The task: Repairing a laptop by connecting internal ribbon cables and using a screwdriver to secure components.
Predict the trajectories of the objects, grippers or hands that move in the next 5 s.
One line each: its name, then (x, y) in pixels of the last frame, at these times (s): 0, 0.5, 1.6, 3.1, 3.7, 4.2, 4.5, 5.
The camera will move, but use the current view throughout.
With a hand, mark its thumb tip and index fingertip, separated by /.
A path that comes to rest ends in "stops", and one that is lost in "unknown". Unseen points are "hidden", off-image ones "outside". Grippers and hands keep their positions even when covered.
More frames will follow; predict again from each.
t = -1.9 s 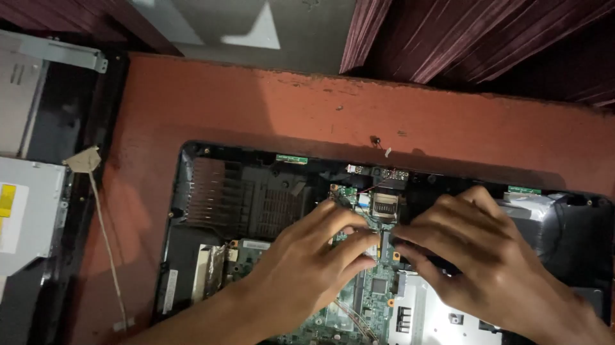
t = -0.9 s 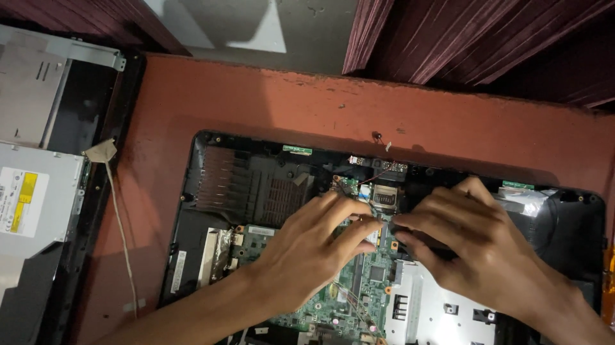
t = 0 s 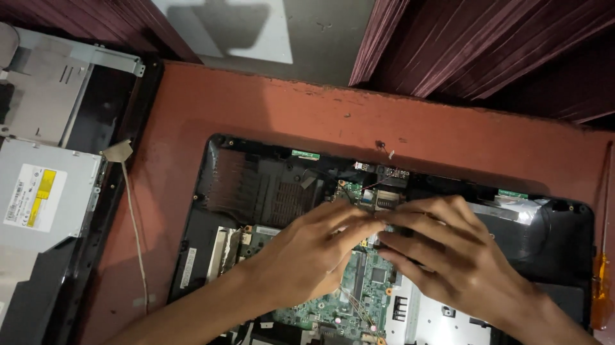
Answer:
left hand: (348, 243)/(381, 223) (341, 246)/(379, 216) (336, 257)/(361, 237) (341, 264)/(351, 247) (335, 254)/(348, 247) (424, 327)/(462, 320) outside outside
right hand: (381, 257)/(382, 239) (372, 257)/(381, 232) (374, 254)/(389, 231) (393, 256)/(374, 239) (433, 301)/(402, 263) outside (583, 297)/(614, 311) outside

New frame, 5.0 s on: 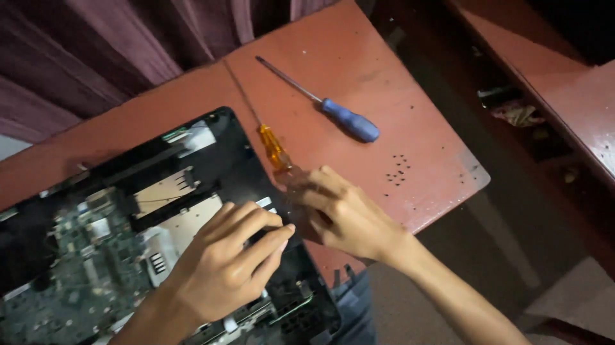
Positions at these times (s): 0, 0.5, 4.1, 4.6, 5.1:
orange-handled screwdriver: (267, 136) (326, 133) hidden hidden (147, 133)
left hand: (283, 235)/(289, 230) (351, 227)/(361, 219) outside outside outside
right hand: (312, 205)/(284, 195) (363, 150)/(350, 128) unknown

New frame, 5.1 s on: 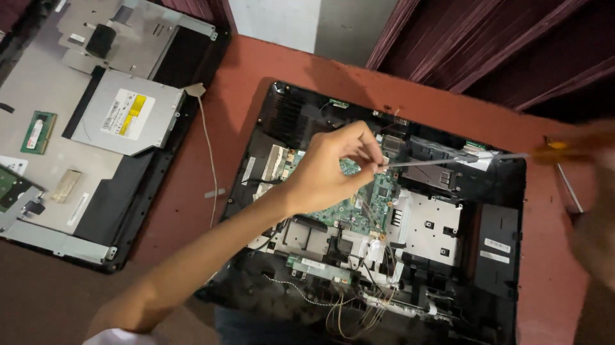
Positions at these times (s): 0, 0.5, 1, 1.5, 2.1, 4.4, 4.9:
orange-handled screwdriver: (540, 155) (489, 147) (466, 146) (450, 143) (451, 131) (561, 138) (539, 167)
left hand: (381, 169)/(379, 163) (377, 172)/(383, 170) (346, 172)/(372, 175) (351, 173)/(371, 174) (366, 169)/(376, 171) (385, 152)/(391, 140) (379, 138)/(383, 126)
right hand: (587, 155)/(551, 147) (520, 151)/(513, 143) (485, 135)/(490, 120) (459, 135)/(458, 135) (484, 133)/(509, 74) outside (576, 204)/(587, 159)

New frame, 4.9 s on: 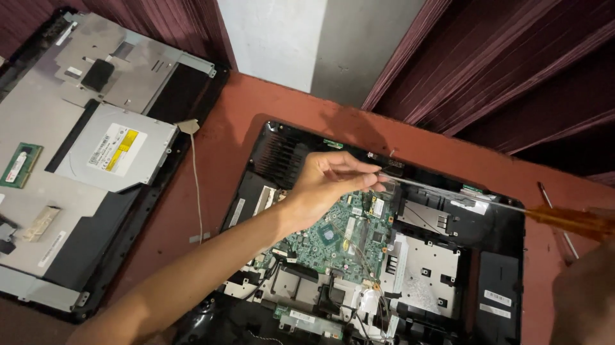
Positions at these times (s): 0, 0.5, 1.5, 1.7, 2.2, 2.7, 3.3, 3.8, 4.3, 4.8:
orange-handled screwdriver: (536, 215) (532, 188) (544, 194) (546, 195) (547, 196) (555, 206) (585, 207) (549, 211) (486, 206) (471, 202)
left hand: (374, 184)/(378, 171) (374, 180)/(376, 168) (375, 181)/(380, 169) (376, 182)/(380, 170) (375, 183)/(379, 170) (381, 189)/(382, 179) (355, 217)/(378, 192) (366, 220)/(367, 200) (357, 215)/(364, 200) (354, 213)/(363, 206)
right hand: (576, 256)/(585, 211) (599, 187)/(578, 181) (568, 209)/(585, 209) (608, 192)/(573, 187) (608, 201)/(578, 194) (588, 211)/(560, 207) outside/(575, 218) (584, 198)/(554, 206) (503, 195)/(575, 160) (486, 192)/(548, 157)

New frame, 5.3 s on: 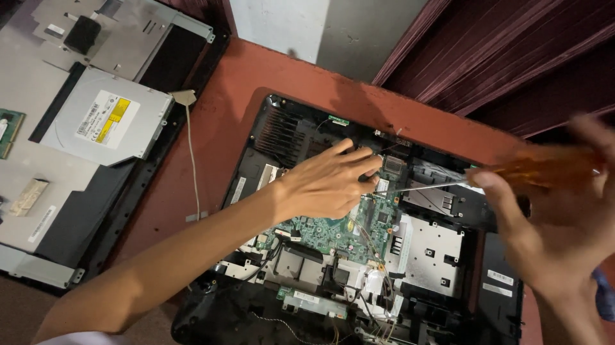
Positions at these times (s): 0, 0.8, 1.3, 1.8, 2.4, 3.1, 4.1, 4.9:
orange-handled screwdriver: (476, 179) (425, 178) (426, 173) (436, 160) (460, 180) (439, 178) (456, 175) (428, 178)
right hand: (478, 176)/(581, 119) (455, 165)/(452, 122) (428, 159)/(462, 144) (430, 173)/(444, 123) (432, 182)/(473, 142) (457, 158)/(424, 112) (436, 182)/(454, 132) (428, 165)/(436, 149)

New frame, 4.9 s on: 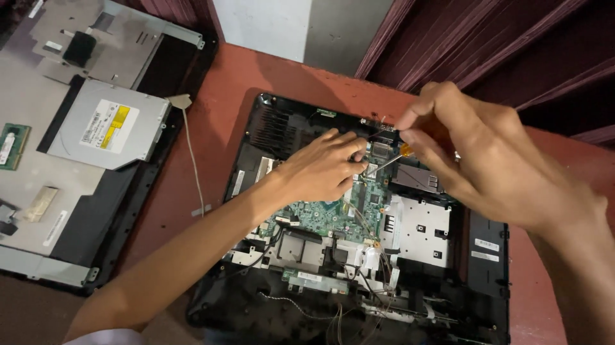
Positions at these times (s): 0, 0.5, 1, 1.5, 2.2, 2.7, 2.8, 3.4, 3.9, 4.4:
orange-handled screwdriver: (406, 150) (439, 141) (538, 172) (480, 145) (515, 214) stops
left hand: (350, 176)/(361, 167) (356, 175)/(360, 169) (338, 166)/(361, 165) (361, 165)/(364, 162) (353, 176)/(370, 173) (360, 170)/(353, 175) (357, 172)/(351, 176) stops
right hand: (406, 139)/(411, 124) (467, 109)/(460, 92) (543, 172)/(552, 190) (515, 209)/(511, 194) (387, 168)/(383, 157) (389, 175)/(381, 165) (390, 177)/(377, 173) (383, 178)/(371, 175) stops

